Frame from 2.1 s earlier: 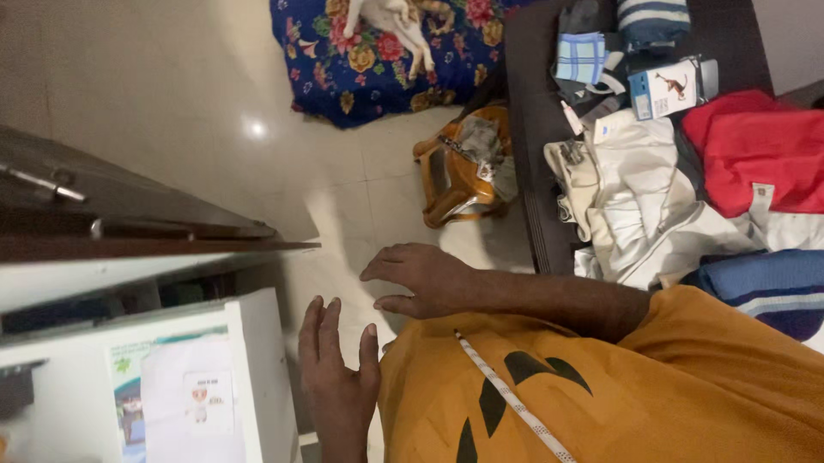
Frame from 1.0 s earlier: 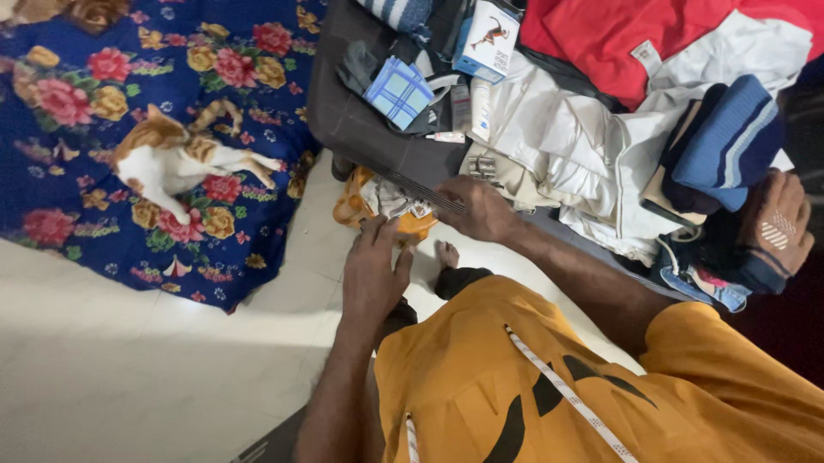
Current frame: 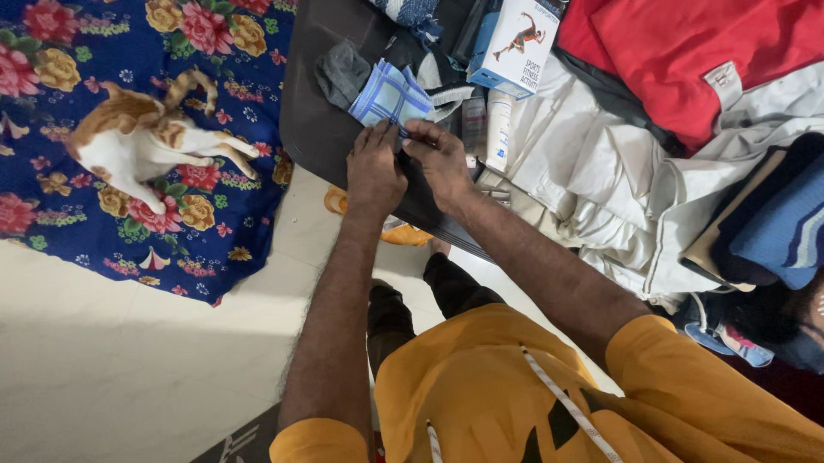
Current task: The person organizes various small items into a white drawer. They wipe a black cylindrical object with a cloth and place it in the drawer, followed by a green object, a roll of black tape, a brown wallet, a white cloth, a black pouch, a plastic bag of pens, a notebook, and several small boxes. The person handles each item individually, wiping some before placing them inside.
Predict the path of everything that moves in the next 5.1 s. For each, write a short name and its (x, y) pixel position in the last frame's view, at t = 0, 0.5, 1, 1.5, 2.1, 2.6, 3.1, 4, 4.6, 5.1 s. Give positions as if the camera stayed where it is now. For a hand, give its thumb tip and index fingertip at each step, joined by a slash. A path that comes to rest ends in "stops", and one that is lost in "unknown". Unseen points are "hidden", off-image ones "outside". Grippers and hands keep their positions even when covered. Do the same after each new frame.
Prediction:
folded blue plaid handkerchief: (391, 98) (389, 149) (331, 350) (324, 460) outside outside outside outside outside outside
left hand: (395, 164)/(393, 128) (378, 179)/(331, 144) (299, 355)/(305, 346) outside/(251, 459) outside outside outside outside outside outside
right hand: (407, 146)/(408, 127) (416, 184)/(410, 159) (348, 353)/(328, 324) (342, 447)/(318, 455) outside outside outside outside outside outside

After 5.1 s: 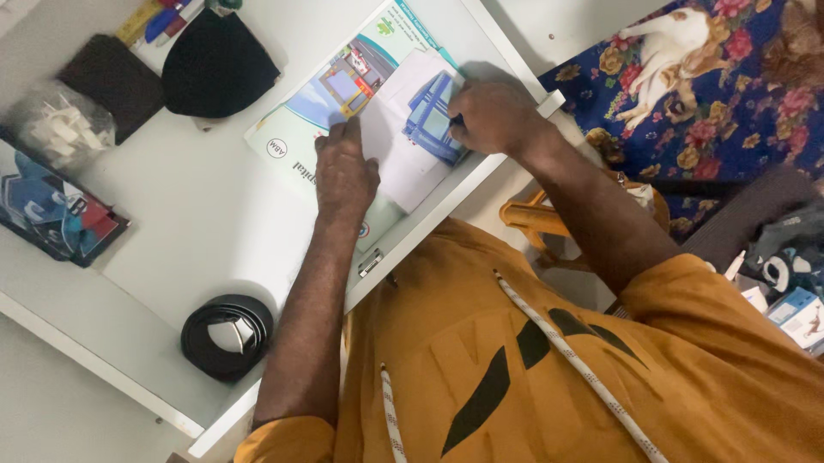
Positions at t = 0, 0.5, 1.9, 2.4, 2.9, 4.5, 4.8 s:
folded blue plaid handkerchief: (438, 117) (485, 141) stops
dark grey socks: (780, 239) (780, 239) (780, 239) (780, 239) (809, 230) outside (633, 202)
white paper sheet: (409, 132) (445, 152) stops
left hand: (373, 166)/(354, 120) (469, 185)/(464, 144) (751, 268)/(774, 243) (799, 264)/outside (802, 271)/(823, 255) (618, 133)/(614, 141) (644, 76)/(662, 83)
right hand: (454, 134)/(458, 123) (509, 167)/(512, 136) (757, 277)/(777, 267) outside outside outside (655, 232)/(659, 217)

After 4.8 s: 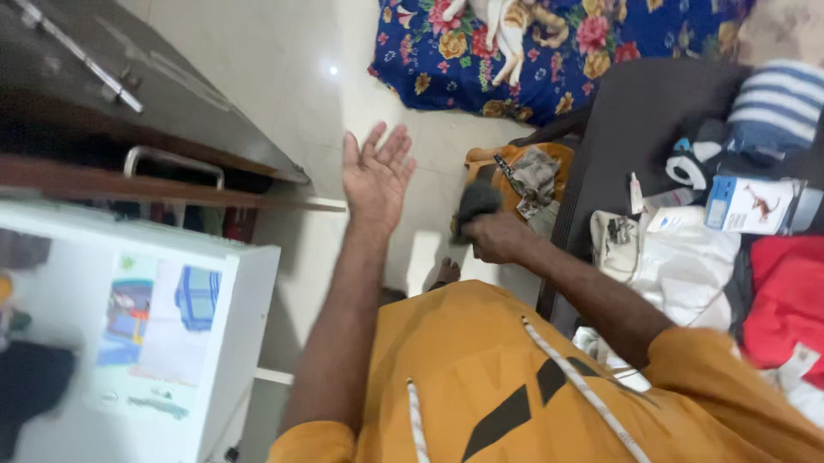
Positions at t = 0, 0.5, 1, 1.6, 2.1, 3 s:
dark grey socks: (478, 206) (449, 213) (446, 206) (459, 208) (441, 245) outside
left hand: (354, 138)/(386, 128) (454, 236)/(454, 213) (450, 216)/(444, 196) (355, 164)/(392, 141) (444, 262)/(437, 226) (324, 205)/(358, 184)
right hand: (472, 247)/(470, 230) (463, 199)/(451, 154) (466, 195)/(459, 185) (477, 216)/(467, 209) (451, 234)/(431, 230) (464, 142)/(456, 126)

